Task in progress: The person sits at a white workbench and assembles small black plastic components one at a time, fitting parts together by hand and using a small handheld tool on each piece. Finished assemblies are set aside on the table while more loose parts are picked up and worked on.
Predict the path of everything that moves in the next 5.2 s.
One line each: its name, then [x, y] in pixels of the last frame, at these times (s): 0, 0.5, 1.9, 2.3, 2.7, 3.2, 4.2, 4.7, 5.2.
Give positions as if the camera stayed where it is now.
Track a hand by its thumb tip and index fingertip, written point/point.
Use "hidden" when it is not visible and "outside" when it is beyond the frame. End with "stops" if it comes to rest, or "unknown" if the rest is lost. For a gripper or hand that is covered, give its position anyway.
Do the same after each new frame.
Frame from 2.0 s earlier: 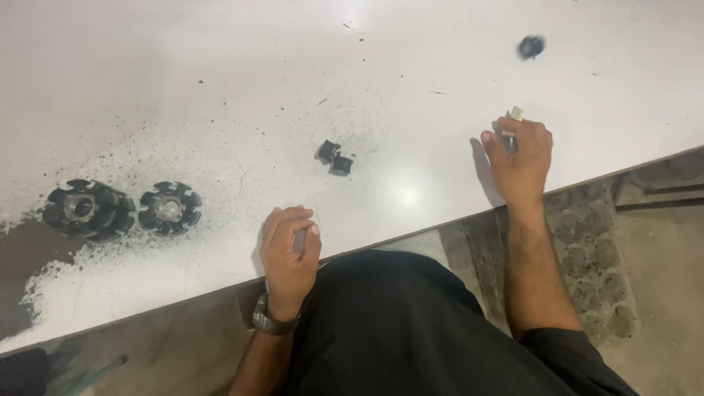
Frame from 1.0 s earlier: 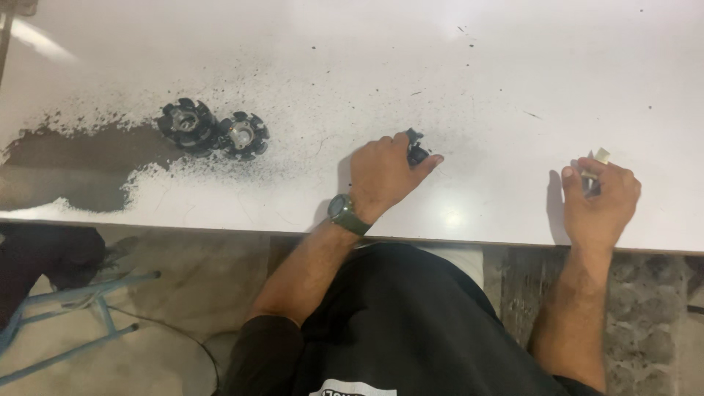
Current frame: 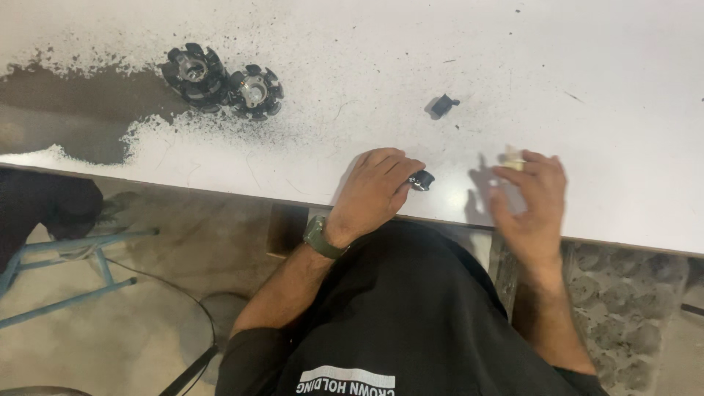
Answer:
small blade with taped handle: [510, 161] [436, 165] [434, 204] stops
left hand: [405, 186]/[419, 165] [403, 200]/[399, 173] [409, 191]/[408, 179] [409, 192]/[408, 182] [411, 194]/[411, 185] [418, 195]/[416, 191] [411, 193]/[408, 187] stops
right hand: [495, 191]/[498, 174] [417, 198]/[428, 174] [429, 208]/[438, 197] [427, 205]/[434, 200] [428, 205]/[433, 197] [426, 202]/[432, 196] [427, 202]/[432, 197] [427, 209]/[432, 206] [426, 205]/[431, 200]

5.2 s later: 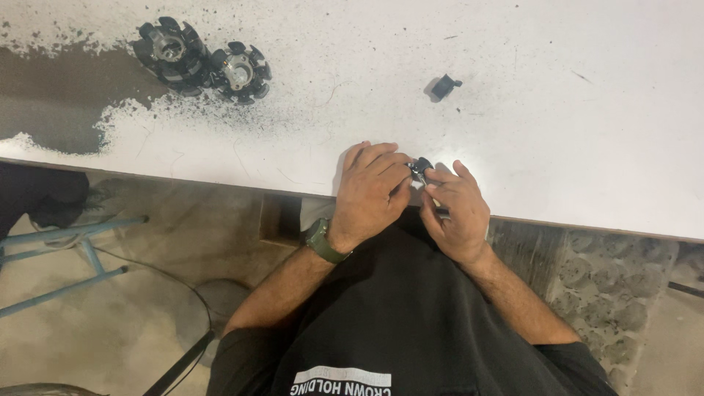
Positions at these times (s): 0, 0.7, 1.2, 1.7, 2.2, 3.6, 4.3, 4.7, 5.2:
small blade with taped handle: [431, 194] [433, 186] [448, 143] [444, 151] [444, 153] [436, 158] [439, 156] [458, 162] [432, 195]
left hand: [406, 180]/[410, 171] [404, 181]/[404, 173] [402, 180]/[393, 153] [408, 180]/[401, 161] [404, 176]/[405, 166] [396, 185]/[394, 179] [400, 183]/[397, 177] stops
right hand: [425, 193]/[431, 188] [430, 189]/[432, 183] [424, 182]/[435, 154] [423, 183]/[438, 162] [424, 183]/[439, 165] [423, 192]/[429, 171] [423, 188]/[433, 167] [444, 179]/[446, 171] [424, 197]/[437, 187]

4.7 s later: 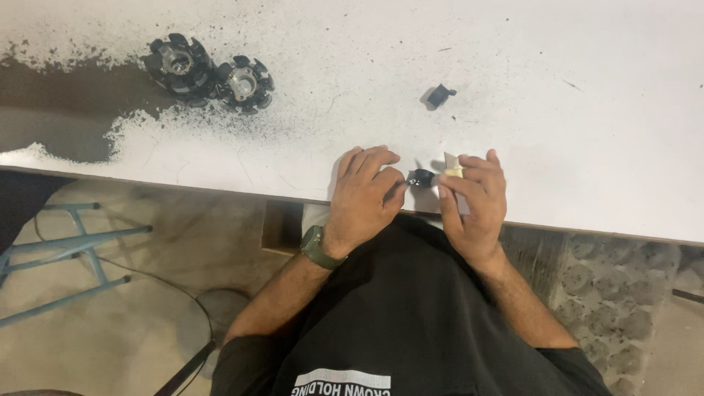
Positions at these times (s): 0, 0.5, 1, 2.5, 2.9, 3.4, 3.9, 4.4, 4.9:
small blade with taped handle: [453, 167] [429, 200] [426, 200] [407, 190] [551, 137] [569, 140] [548, 139] [429, 160] [436, 167]
small black plastic bobbin: [421, 178] [418, 178] [419, 179] [419, 177] [530, 103] hidden hidden hidden hidden
small black plastic bobbin: [439, 96] [439, 96] [439, 96] [439, 96] [439, 96] [439, 96] [434, 124] [413, 181] [421, 179]
left hand: [402, 188]/[399, 181] [403, 193]/[398, 179] [403, 190]/[399, 185] [388, 182]/[384, 179] [377, 179]/[373, 177] [357, 136]/[343, 110] [425, 131]/[437, 116] [402, 194]/[416, 168] [404, 192]/[406, 185]
right hand: [440, 184]/[442, 176] [422, 202]/[434, 192] [419, 198]/[428, 193] [418, 202]/[416, 197] [547, 143]/[559, 138] [570, 154]/[578, 146] [554, 157]/[546, 152] [416, 203]/[422, 172] [417, 193]/[430, 174]

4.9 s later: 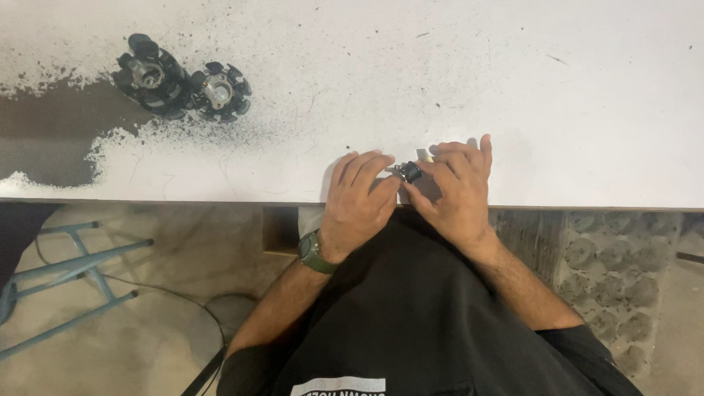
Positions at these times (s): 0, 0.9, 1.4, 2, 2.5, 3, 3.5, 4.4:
small blade with taped handle: [425, 157] [420, 193] [419, 195] [419, 195] [418, 197] [417, 194] [418, 195] [428, 149]
left hand: [394, 186]/[395, 179] [396, 186]/[395, 179] [404, 187]/[404, 179] [397, 183]/[396, 179] [396, 183]/[394, 182] [396, 183]/[397, 177] [395, 184]/[398, 176] [398, 179]/[404, 161]
right hand: [408, 185]/[419, 165] [416, 192]/[423, 186] [415, 193]/[420, 188] [415, 193]/[419, 188] [415, 200]/[421, 197] [414, 195]/[418, 192] [414, 192]/[416, 192] [418, 183]/[424, 159]

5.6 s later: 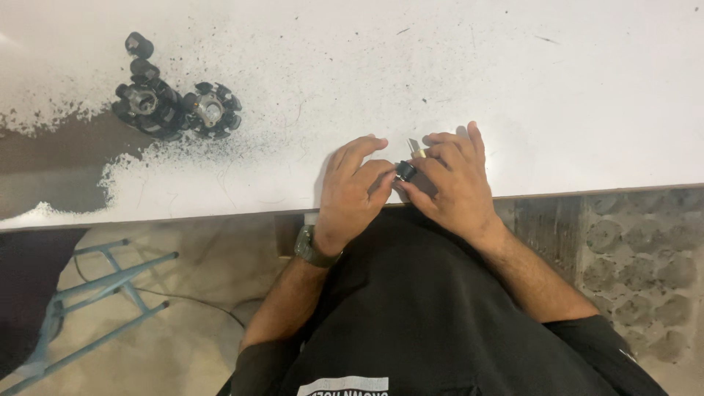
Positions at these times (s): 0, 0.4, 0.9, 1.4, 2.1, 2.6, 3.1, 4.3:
small blade with taped handle: [417, 151] [419, 151] [418, 152] [420, 153] [419, 151] [419, 189] stops
left hand: [391, 176]/[389, 168] [385, 178]/[384, 172] [399, 179]/[400, 174] [387, 176]/[386, 174] [389, 180]/[385, 174] [398, 193]/[392, 155] stops
right hand: [403, 187]/[414, 163] [404, 187]/[415, 165] [408, 188]/[415, 165] [409, 188]/[414, 166] [410, 185]/[413, 166] [417, 195]/[426, 183] [416, 192]/[420, 184] [413, 189]/[416, 177]

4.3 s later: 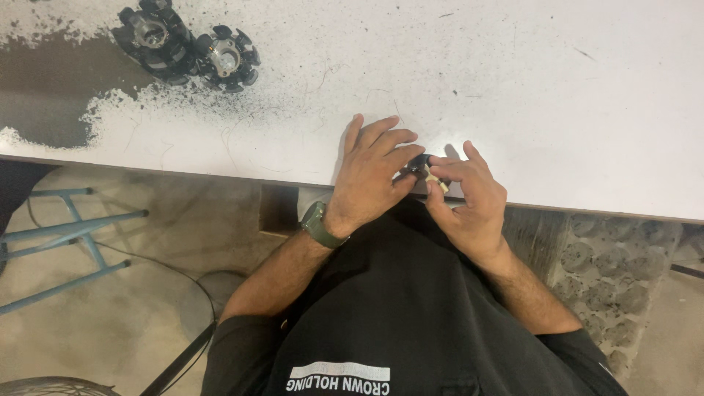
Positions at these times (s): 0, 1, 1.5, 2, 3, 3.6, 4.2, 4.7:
right hand: [431, 181]/[438, 169] [431, 184]/[434, 176] [432, 186]/[438, 181] [432, 184]/[437, 182] [432, 184]/[438, 183] [435, 183]/[441, 177] [429, 184]/[436, 181] [440, 184]/[446, 176]

